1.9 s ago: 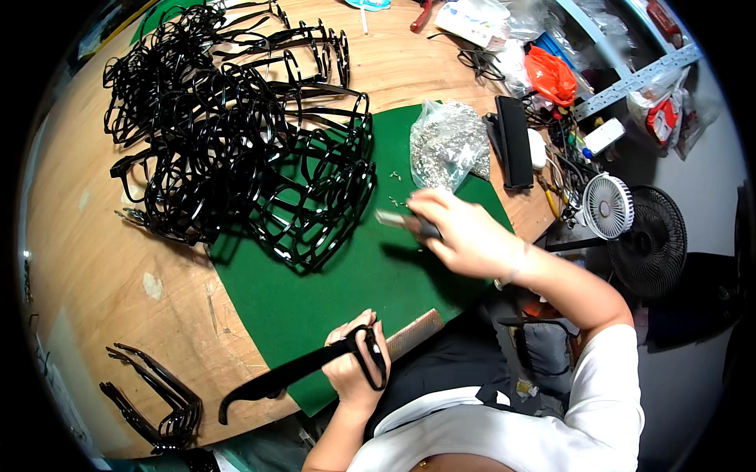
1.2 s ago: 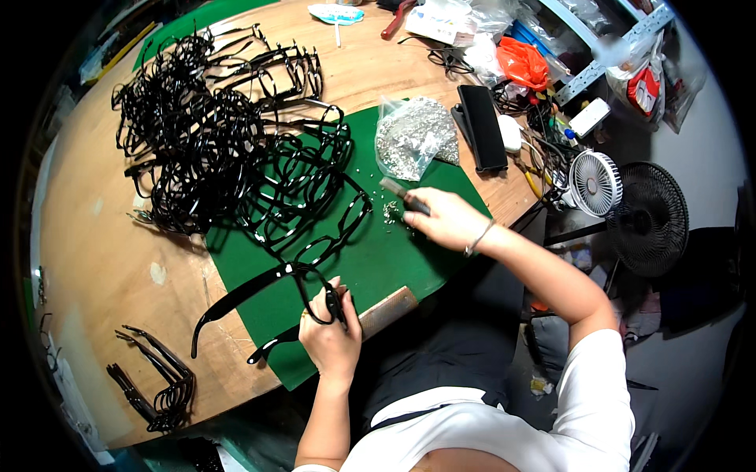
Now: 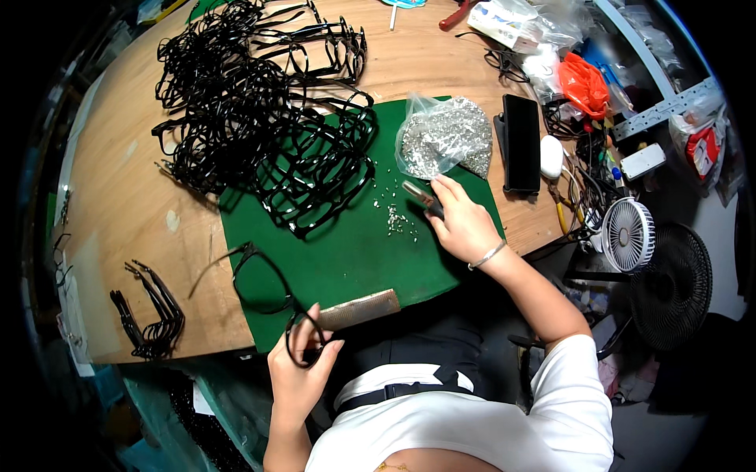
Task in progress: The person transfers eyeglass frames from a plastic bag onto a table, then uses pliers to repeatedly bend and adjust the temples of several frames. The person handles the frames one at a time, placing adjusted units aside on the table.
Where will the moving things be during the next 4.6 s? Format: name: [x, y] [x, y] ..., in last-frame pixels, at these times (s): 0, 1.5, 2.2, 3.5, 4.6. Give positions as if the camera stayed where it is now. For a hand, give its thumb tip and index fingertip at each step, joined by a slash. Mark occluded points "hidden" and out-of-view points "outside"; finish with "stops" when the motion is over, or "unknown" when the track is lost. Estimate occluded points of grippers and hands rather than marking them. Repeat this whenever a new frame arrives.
pliers with dark handles: [426, 201] [392, 224] [400, 288] [357, 284] [390, 337]
black eyeglass frame: [289, 303] [310, 289] [293, 286] [298, 272] [305, 283]
left hand: [338, 340]/[311, 304] [375, 346]/[294, 302] [373, 335]/[283, 303] [364, 346]/[281, 286] [356, 360]/[289, 290]
right hand: [432, 218]/[437, 183] [401, 243]/[406, 231] [372, 316]/[374, 300] [346, 334]/[363, 334] [390, 367]/[404, 359]

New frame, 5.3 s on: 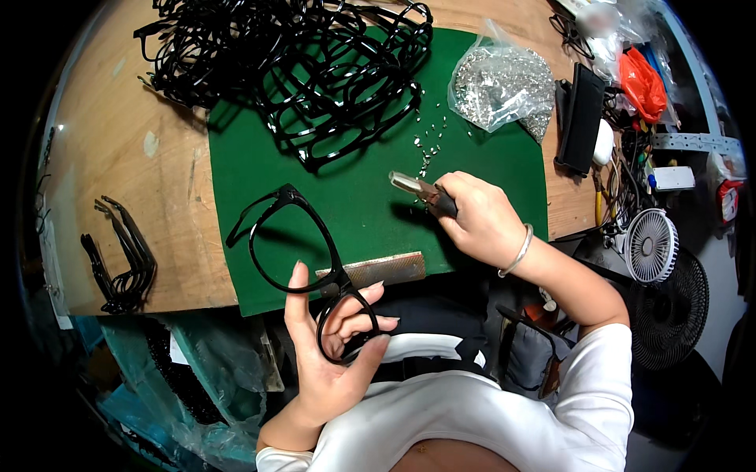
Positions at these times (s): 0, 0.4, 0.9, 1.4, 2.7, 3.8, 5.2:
pliers with dark handles: [429, 195] [427, 196] [452, 221] [457, 252] [444, 230] [471, 213] [436, 172]
black eyeglass frame: [337, 278] [379, 283] [389, 284] [385, 326] [209, 303] hidden hidden
stack of black eyeglass frames: [122, 271] [122, 271] [122, 271] [122, 271] [122, 271] [89, 284] [84, 288]
left hand: [383, 344]/[304, 271] [393, 324]/[385, 303] [419, 323]/[389, 274] [395, 371]/[382, 306] [241, 330]/[213, 288] [100, 309]/[98, 294] [352, 323]/[257, 273]
right hand: [442, 214]/[445, 198] [439, 215]/[442, 200] [402, 273]/[406, 266] [432, 315]/[429, 304] [425, 253]/[425, 236] [437, 232]/[440, 222] [449, 193]/[453, 181]

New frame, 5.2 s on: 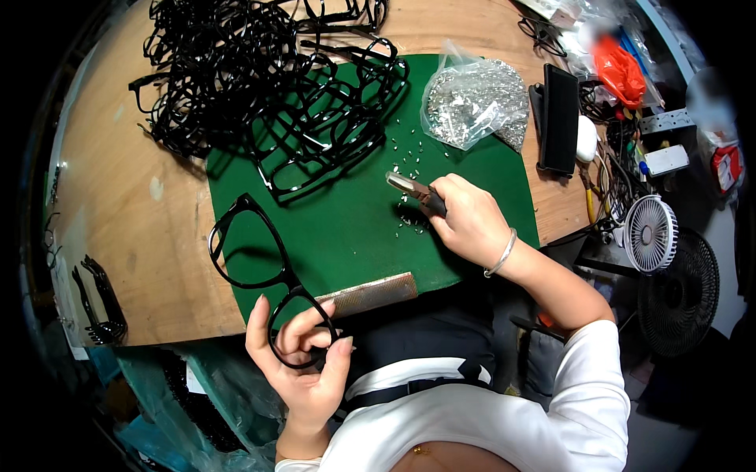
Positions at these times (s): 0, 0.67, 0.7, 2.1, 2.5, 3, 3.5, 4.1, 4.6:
pliers with dark handles: [421, 194] [441, 270] [443, 271] [408, 332] [422, 268] [414, 220] [419, 230] [423, 242] [402, 264]
black eyeglass frame: [291, 280] [323, 250] [323, 252] [303, 278] [309, 306] [369, 332] [371, 314] [388, 311] [391, 341]
left hand: [347, 340]/[258, 297] [407, 318]/[313, 274] [407, 318]/[313, 276] [370, 361]/[281, 277] [364, 365]/[283, 309] [379, 377]/[358, 323] [392, 345]/[367, 297] [414, 341]/[388, 294] [401, 381]/[382, 316]
right hand: [434, 212]/[438, 200] [404, 312]/[407, 297] [404, 314]/[406, 299] [411, 371]/[414, 335] [435, 284]/[429, 235] [434, 236]/[433, 224] [436, 243]/[437, 229] [395, 283]/[397, 282] [391, 318]/[393, 318]

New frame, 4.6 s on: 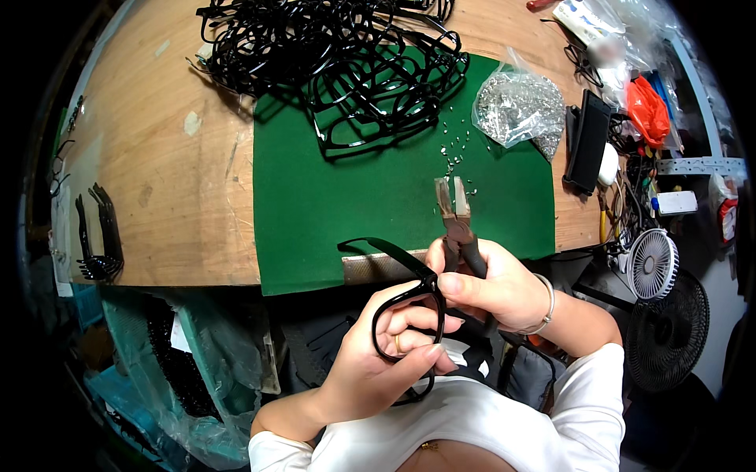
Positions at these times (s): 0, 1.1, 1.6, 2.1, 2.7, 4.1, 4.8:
pliers with dark handles: [458, 228] [477, 255] [463, 237] [474, 254] [441, 217] [488, 255] [447, 309]
black eyeglass frame: [431, 304] [416, 318] [226, 221] [192, 244] stops
black eyeglass frame: hidden hidden [367, 131] [387, 144] [339, 216] [381, 205] [385, 219]
left hand: [430, 350]/[422, 282] [415, 361]/[419, 304] [235, 248]/[230, 226] [370, 128]/[366, 129] [383, 296]/[297, 224] [428, 312]/[352, 218] [417, 322]/[355, 222]
right hand: [443, 276]/[437, 281] [477, 286]/[471, 265] [458, 258]/[458, 241] [475, 272]/[474, 251] [456, 233]/[460, 219] [466, 297]/[455, 292] [443, 340]/[460, 323]

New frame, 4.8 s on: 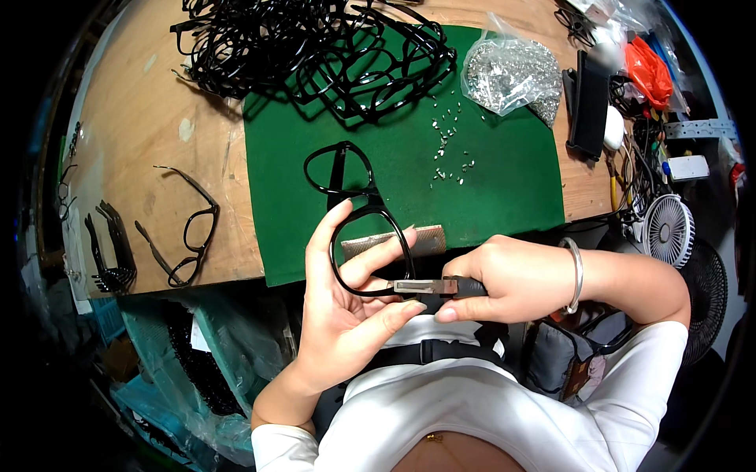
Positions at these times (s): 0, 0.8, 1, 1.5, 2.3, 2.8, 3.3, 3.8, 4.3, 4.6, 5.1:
pliers with dark handles: [446, 287] [437, 176] [432, 172] [454, 223] [440, 195] [446, 195] [429, 206] [472, 290] [464, 289] [464, 285] [411, 178]
black eyeglass frame: [373, 198] [350, 241] [379, 263] [406, 261] [425, 288] [425, 287] [417, 294] [420, 303] [426, 314] [428, 317] [458, 302]
left hand: [412, 302]/[341, 204] [398, 302]/[316, 232] [389, 318]/[370, 258] [434, 299]/[404, 243] [433, 335]/[419, 258] [434, 324]/[415, 257] [421, 337]/[413, 262] [416, 347]/[426, 289] [420, 351]/[432, 297] [423, 347]/[430, 294] [453, 354]/[460, 290]
right hand: [442, 319]/[463, 301] [453, 192]/[453, 180] [445, 194]/[449, 181] [424, 252]/[433, 234] [424, 255]/[429, 251] [420, 249]/[427, 251] [418, 252]/[423, 269] [466, 320]/[473, 311] [464, 323]/[483, 305] [459, 320]/[484, 305] [389, 243]/[398, 200]

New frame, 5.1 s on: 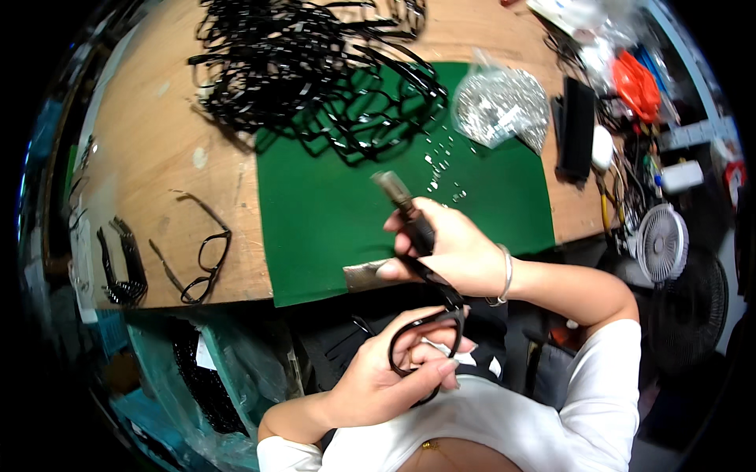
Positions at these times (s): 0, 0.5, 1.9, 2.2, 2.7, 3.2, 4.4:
pliers with dark handles: [406, 212] [464, 199] [459, 215] [443, 204] [454, 214] [453, 228] [441, 242]
black eyeglass frame: [446, 321] [244, 254] [212, 264] stops
black eyeglass frame: hidden hidden [325, 193] [329, 242] [348, 224] [371, 211] [370, 210]
left hand: [443, 367]/[449, 310] [264, 271]/[255, 248] [343, 273]/[285, 220] [367, 311]/[295, 249] [406, 309]/[317, 237] [430, 290]/[352, 234] [424, 307]/[346, 222]
right hand: [386, 270]/[396, 232] [443, 236]/[446, 222] [469, 234]/[465, 214] [456, 219]/[456, 210] [450, 238]/[454, 227] [433, 274]/[427, 274] [417, 288]/[424, 289]

